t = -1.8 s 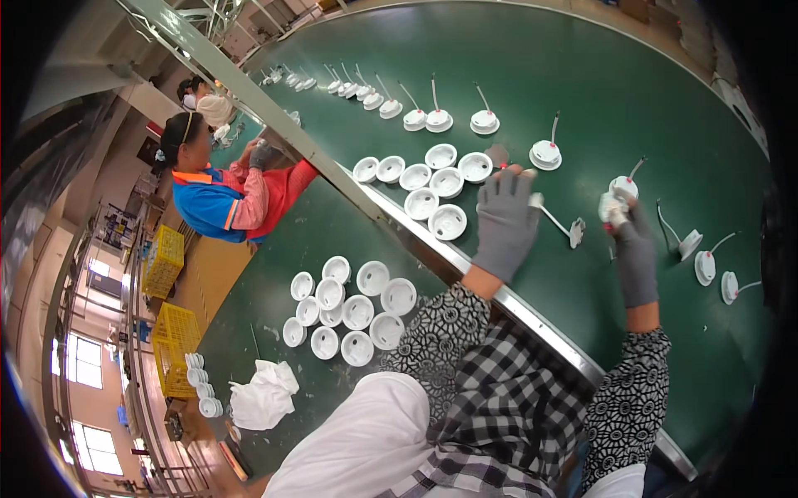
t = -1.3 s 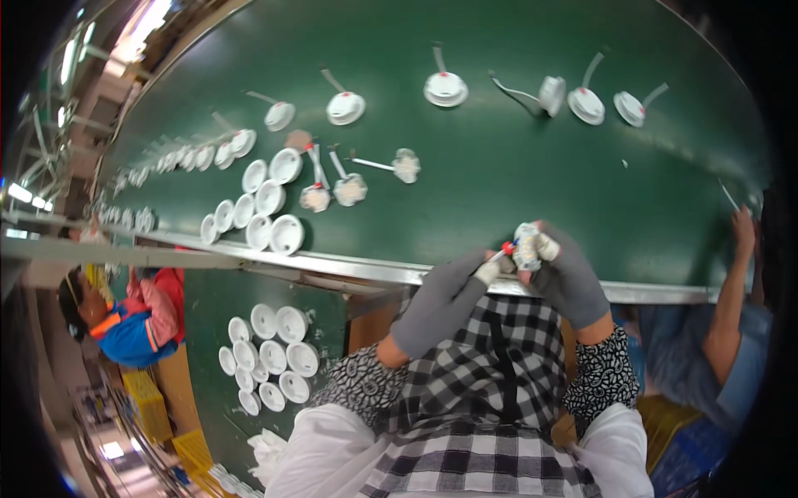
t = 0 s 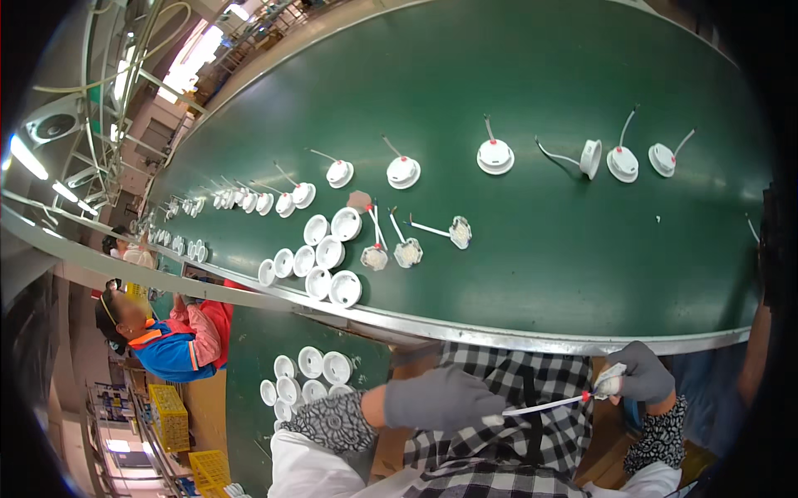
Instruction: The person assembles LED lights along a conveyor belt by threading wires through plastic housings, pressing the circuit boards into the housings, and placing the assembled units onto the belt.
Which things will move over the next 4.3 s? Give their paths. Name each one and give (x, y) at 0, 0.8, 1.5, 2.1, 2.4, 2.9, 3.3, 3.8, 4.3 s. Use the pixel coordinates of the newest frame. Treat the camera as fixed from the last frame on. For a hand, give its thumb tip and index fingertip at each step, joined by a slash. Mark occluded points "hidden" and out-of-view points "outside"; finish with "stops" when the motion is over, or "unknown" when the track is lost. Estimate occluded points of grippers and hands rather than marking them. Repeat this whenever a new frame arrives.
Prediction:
LED circuit board with white wire: (610, 380) (610, 342) (590, 355) (578, 381) (590, 378) (550, 406) (620, 394) (535, 398) (506, 397)
round white plastic housing: (345, 224) (334, 220) (536, 371) (544, 361) (538, 372) (528, 374) (484, 359) (498, 376) (502, 388)
left hand: (475, 406)/(482, 400) (347, 241)/(332, 207) (543, 417)/(536, 314) (541, 397)/(529, 331) (504, 360)/(542, 351) (517, 413)/(520, 346) (492, 386)/(474, 329) (492, 395)/(493, 350) (492, 419)/(498, 356)
right hand: (604, 392)/(599, 383) (610, 343)/(603, 343) (578, 358)/(570, 344) (553, 377)/(561, 362) (567, 382)/(571, 365) (516, 415)/(521, 388) (616, 392)/(609, 389) (521, 407)/(532, 395) (490, 417)/(519, 360)

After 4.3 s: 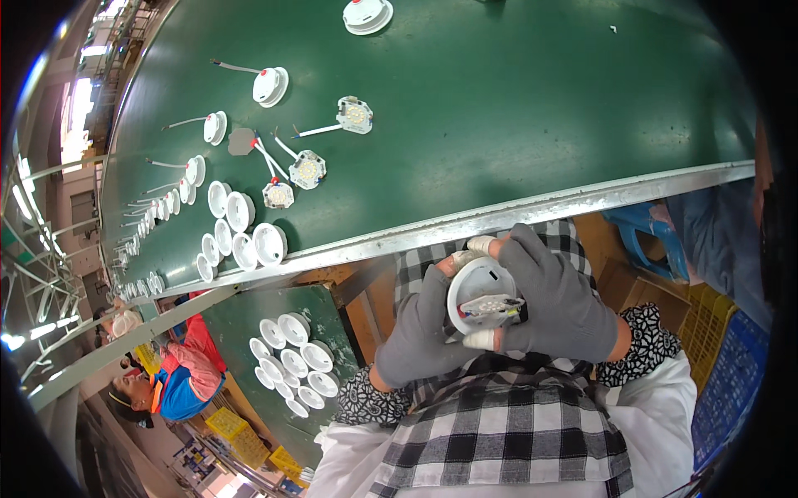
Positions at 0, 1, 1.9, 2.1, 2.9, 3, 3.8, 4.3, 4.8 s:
LED circuit board with white wire: (491, 306) (490, 302) (499, 306) hidden hidden hidden (481, 364) (483, 374) (476, 361)
round white plastic housing: (481, 296) (482, 294) (487, 298) (497, 313) (512, 382) (512, 386) (481, 363) (485, 372) (479, 363)
left hand: (489, 331)/(462, 252) (450, 306)/(457, 284) (454, 331)/(457, 310) (475, 346)/(479, 326) (455, 381)/(465, 414) (469, 370)/(462, 407) (503, 394)/(480, 328) (495, 417)/(484, 331) (489, 396)/(487, 326)
right hand: (480, 339)/(491, 251) (481, 332)/(498, 245) (496, 357)/(504, 254) (491, 356)/(502, 251) (512, 416)/(500, 365) (512, 413)/(499, 370) (509, 384)/(498, 335) (519, 397)/(509, 387) (508, 375)/(491, 368)

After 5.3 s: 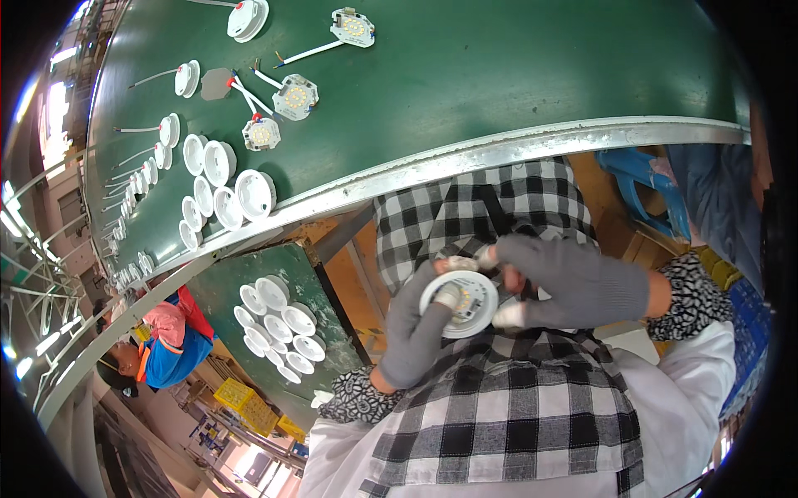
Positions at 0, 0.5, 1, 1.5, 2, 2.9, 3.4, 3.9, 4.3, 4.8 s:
LED circuit board with white wire: (464, 303) (480, 309) (480, 301) (479, 297) (489, 295) (511, 275) (504, 291) (511, 306) hidden hidden
round white plastic housing: (459, 304) (477, 312) (472, 302) (470, 298) (478, 295) (495, 273) (491, 288) (496, 306) (605, 71) outside
LED circuit board with white wire: (353, 27) (353, 27) (353, 27) (353, 27) (353, 27) (353, 27) (353, 27) (353, 27) (353, 27) (383, 12)
left hand: (453, 295)/(462, 264) (492, 360)/(478, 268) (501, 345)/(457, 263) (501, 339)/(452, 256) (511, 339)/(470, 251) (521, 320)/(467, 229) (505, 349)/(487, 236) (502, 359)/(503, 266) (454, 246)/(384, 146) (373, 36)/(368, 13)
right hand: (502, 314)/(496, 275) (490, 305)/(476, 289) (476, 306)/(454, 270) (465, 296)/(462, 273) (477, 288)/(458, 264) (494, 271)/(480, 252) (500, 288)/(490, 277) (498, 292)/(497, 296) (616, 83)/(599, 54) (605, 21)/outside

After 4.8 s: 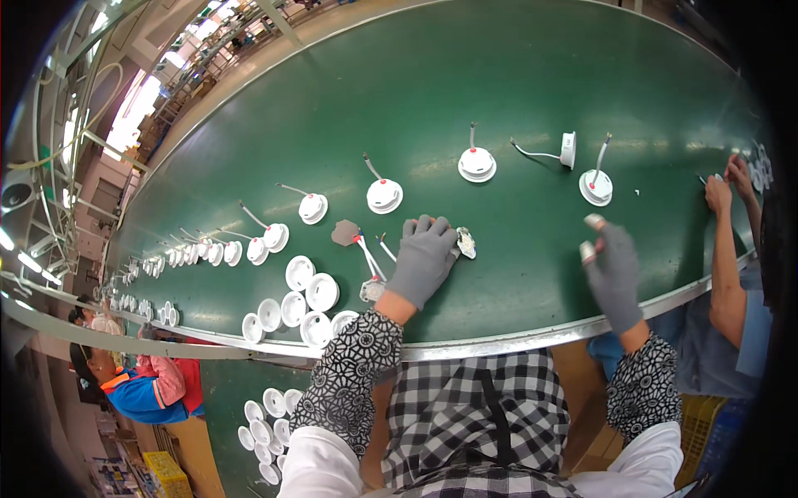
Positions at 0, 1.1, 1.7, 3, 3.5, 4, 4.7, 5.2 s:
LED circuit board with white wire: (464, 243) (509, 389) (535, 365) (499, 347) (546, 356) (512, 392) (446, 400) (445, 406)
round white plastic housing: (299, 273) (299, 273) (299, 273) (478, 351) (461, 396) (423, 384) (440, 403) (435, 411)
left hand: (450, 252)/(452, 236) (488, 401)/(494, 393) (442, 391)/(439, 376) (468, 368)/(465, 329) (465, 429)/(457, 368) (433, 395)/(405, 357) (448, 427)/(432, 375) (414, 414)/(423, 403)
right hand: (591, 252)/(593, 221) (522, 385)/(500, 401) (543, 359)/(534, 373) (482, 351)/(492, 337) (534, 376)/(527, 369) (510, 401)/(506, 396) (436, 431)/(455, 370) (434, 442)/(451, 379)

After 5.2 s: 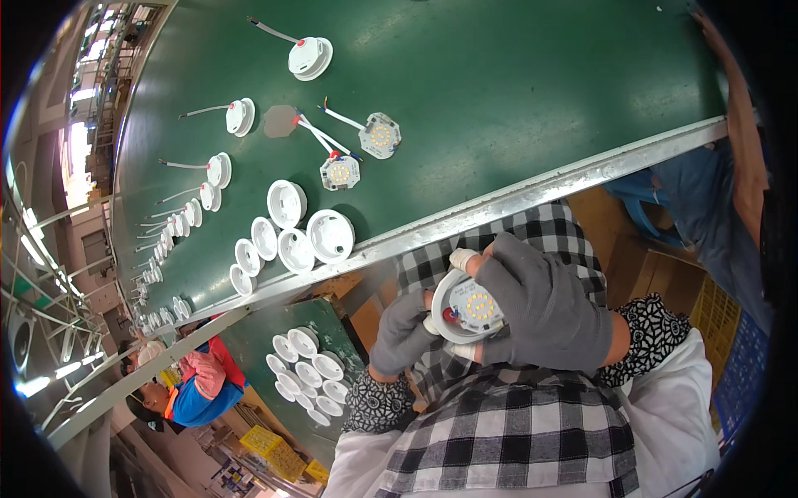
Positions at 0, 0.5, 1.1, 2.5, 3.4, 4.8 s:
LED circuit board with white wire: (475, 306) (480, 327) hidden (482, 357) stops
round white plastic housing: (465, 305) (469, 320) (502, 336) (472, 358) (484, 356) (482, 358)
left hand: (441, 316)/(447, 298) (446, 335)/(448, 314) (470, 360)/(464, 364) (496, 397)/(481, 315) (499, 397)/(491, 315) (496, 387)/(493, 321)
right hand: (476, 353)/(471, 262) (476, 364)/(463, 272) (514, 374)/(493, 317) (514, 368)/(499, 365) (520, 378)/(497, 369) (501, 350)/(503, 342)

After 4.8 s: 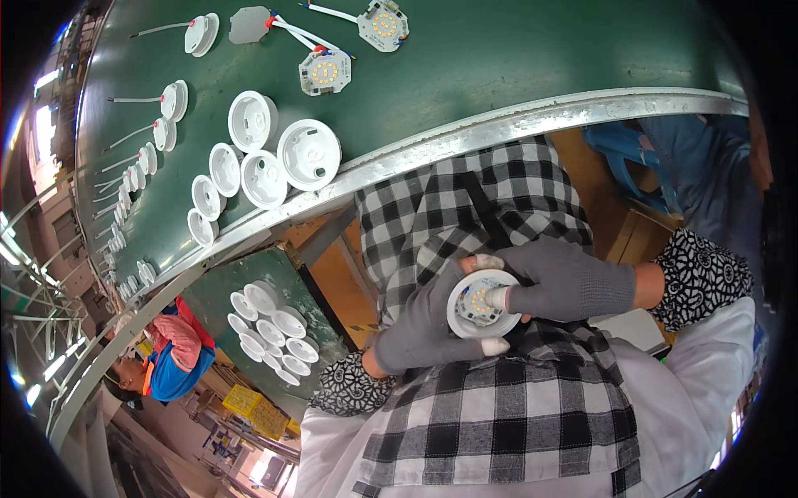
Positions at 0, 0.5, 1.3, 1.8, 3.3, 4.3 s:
LED circuit board with white wire: (481, 303) (485, 314) (459, 296) (462, 290) (468, 296) hidden
round white plastic housing: (484, 305) (489, 315) (464, 299) (468, 292) (473, 299) outside
left hand: (493, 340)/(486, 261) (500, 359)/(499, 274) (488, 339)/(463, 260) (490, 332)/(459, 253) (492, 340)/(474, 256) (315, 50)/(307, 12)
right hand: (499, 296)/(497, 286) (492, 309)/(487, 296) (486, 306)/(480, 281) (480, 293)/(462, 264) (470, 298)/(469, 278) outside

